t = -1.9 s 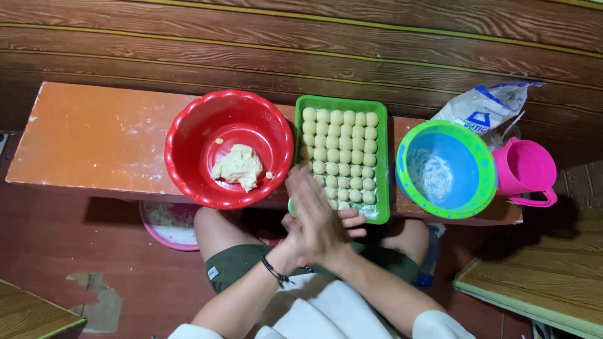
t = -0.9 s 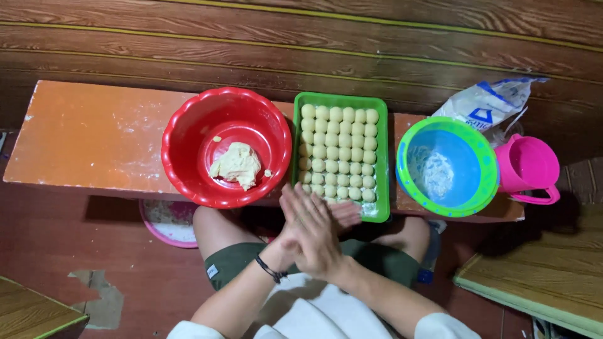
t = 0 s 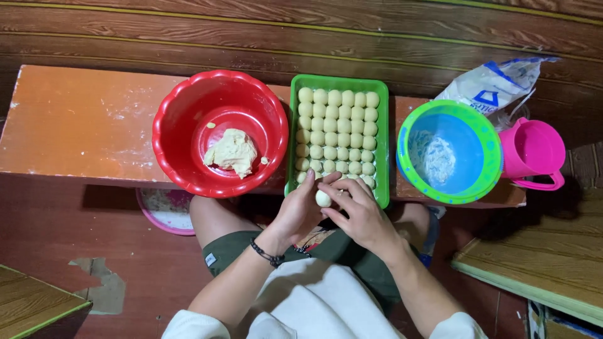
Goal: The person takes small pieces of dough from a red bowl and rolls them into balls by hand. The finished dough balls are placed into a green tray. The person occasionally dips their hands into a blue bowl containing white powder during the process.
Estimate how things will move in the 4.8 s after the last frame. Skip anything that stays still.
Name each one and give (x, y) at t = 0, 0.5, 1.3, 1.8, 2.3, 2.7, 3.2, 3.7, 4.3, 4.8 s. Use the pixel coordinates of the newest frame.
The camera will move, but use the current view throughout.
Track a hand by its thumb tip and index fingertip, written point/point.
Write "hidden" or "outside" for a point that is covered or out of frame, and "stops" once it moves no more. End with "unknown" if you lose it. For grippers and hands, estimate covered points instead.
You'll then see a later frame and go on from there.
small smooth dough ball: (323, 199) (360, 194) (354, 195) stops
small piece of dough: hidden hidden hidden hidden hidden hidden hidden (147, 163) (299, 172) (303, 191)
left hand: (310, 170)/(338, 173) (301, 185)/(298, 185) (310, 187)/(305, 186) (210, 145)/(224, 138) (234, 167)/(214, 147) (224, 158)/(218, 144) (213, 160)/(216, 154) (163, 164)/(168, 141) (301, 153)/(313, 158) (288, 190)/(294, 173)
right hand: (321, 207)/(318, 185) (364, 201)/(365, 190) (353, 190)/(354, 181) (267, 170)/(264, 150) (235, 173)/(220, 141) (233, 167)/(227, 139) (233, 158)/(225, 139) (218, 163)/(215, 125) (277, 173)/(277, 130) (287, 215)/(289, 164)

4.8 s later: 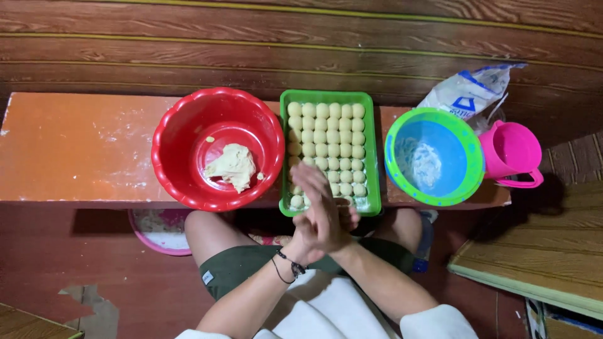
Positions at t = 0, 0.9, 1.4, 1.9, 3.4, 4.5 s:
small piece of dough: (299, 198) (309, 231) hidden hidden hidden hidden
left hand: (284, 199)/(289, 182) (287, 188)/(334, 191) (308, 203)/(347, 191) (272, 202)/(313, 177) (263, 198)/(313, 181) (259, 194)/(310, 173)
right hand: (285, 221)/(284, 173) (256, 274)/(246, 225) (261, 277)/(247, 230) (274, 286)/(255, 237) (273, 283)/(240, 242) (257, 278)/(228, 222)

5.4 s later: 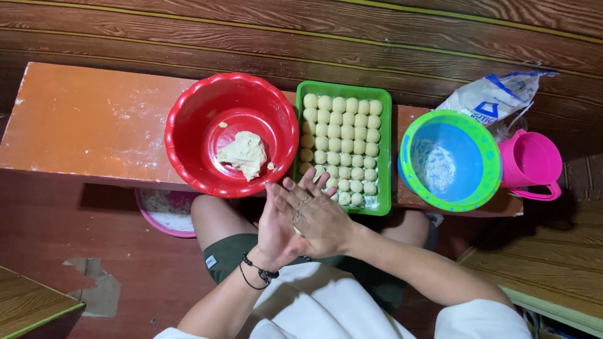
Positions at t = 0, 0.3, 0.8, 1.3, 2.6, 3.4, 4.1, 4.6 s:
small piece of dough: (299, 229) (298, 224) (307, 197) (314, 195) (246, 203) (274, 199) (326, 190) (333, 192)
left hand: (270, 180)/(313, 166) (276, 179)/(326, 163) (296, 185)/(320, 169) (315, 184)/(313, 173) (247, 200)/(254, 190) (277, 179)/(278, 157) (324, 196)/(322, 178) (331, 196)/(334, 185)
right hand: (282, 258)/(269, 200) (267, 298)/(245, 236) (294, 212)/(290, 154) (321, 200)/(321, 181) (301, 162)/(298, 156) (312, 174)/(304, 163) (332, 195)/(330, 179) (338, 196)/(339, 185)

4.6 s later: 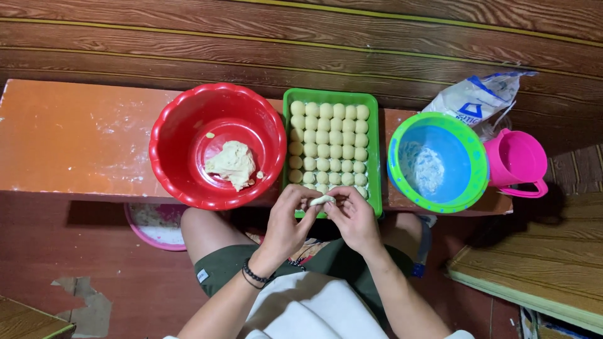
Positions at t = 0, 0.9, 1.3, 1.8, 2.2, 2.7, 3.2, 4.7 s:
left hand: (318, 205)/(321, 193) (326, 209)/(322, 192) (317, 206)/(312, 193) (321, 209)/(314, 193) (326, 219)/(319, 197) (317, 209)/(323, 201) (325, 219)/(323, 205) (321, 209)/(322, 204)
right hand: (326, 204)/(328, 192) (342, 199)/(340, 189) (338, 202)/(336, 192) (337, 208)/(328, 200) (337, 214)/(335, 196) (343, 207)/(336, 195) (331, 212)/(328, 197) (332, 216)/(337, 202)

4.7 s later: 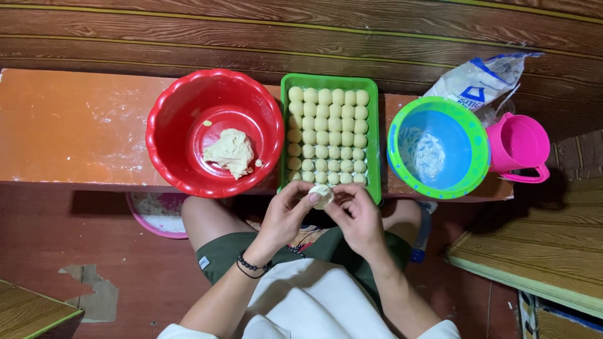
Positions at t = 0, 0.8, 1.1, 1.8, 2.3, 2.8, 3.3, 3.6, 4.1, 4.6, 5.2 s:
small piece of dough: (320, 196) (324, 202) (323, 200) (323, 203) (325, 196) (324, 205) (322, 198) (322, 196) (324, 193) (337, 181) (337, 181)
left hand: (318, 195)/(319, 190) (318, 201)/(320, 190) (314, 194)/(320, 197) (317, 191)/(323, 194) (313, 193)/(318, 191) (315, 193)/(322, 199) (320, 204)/(320, 178) (320, 205)/(317, 185) (318, 197)/(313, 187) (326, 191)/(322, 187) (335, 198)/(337, 190)
right hand: (330, 202)/(334, 189) (335, 195)/(338, 180) (332, 203)/(333, 192) (333, 202)/(332, 196) (341, 189)/(328, 187) (337, 191)/(326, 191) (332, 202)/(327, 181) (330, 205)/(330, 187) (332, 204)/(338, 188) (349, 185)/(351, 181) (344, 189)/(343, 182)

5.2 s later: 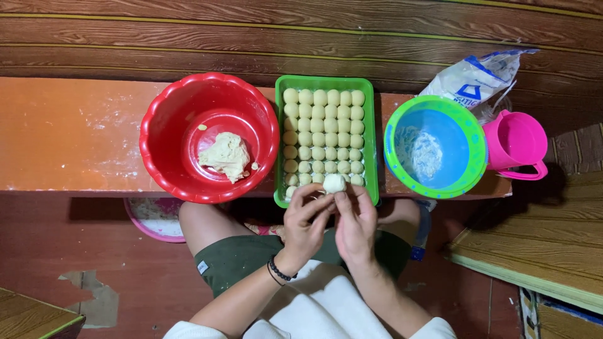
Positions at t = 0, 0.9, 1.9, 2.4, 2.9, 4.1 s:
small piece of dough: (334, 184) (325, 202) (319, 205) (323, 202) (321, 201) (328, 204)
left hand: (332, 201)/(334, 193) (325, 211)/(325, 190) (326, 213)/(325, 193) (323, 213)/(322, 193) (318, 206)/(319, 189) (306, 199)/(313, 182)
right hand: (341, 192)/(340, 185) (337, 204)/(334, 196) (332, 208)/(330, 199) (337, 206)/(335, 196) (332, 210)/(331, 195) (339, 207)/(339, 200)

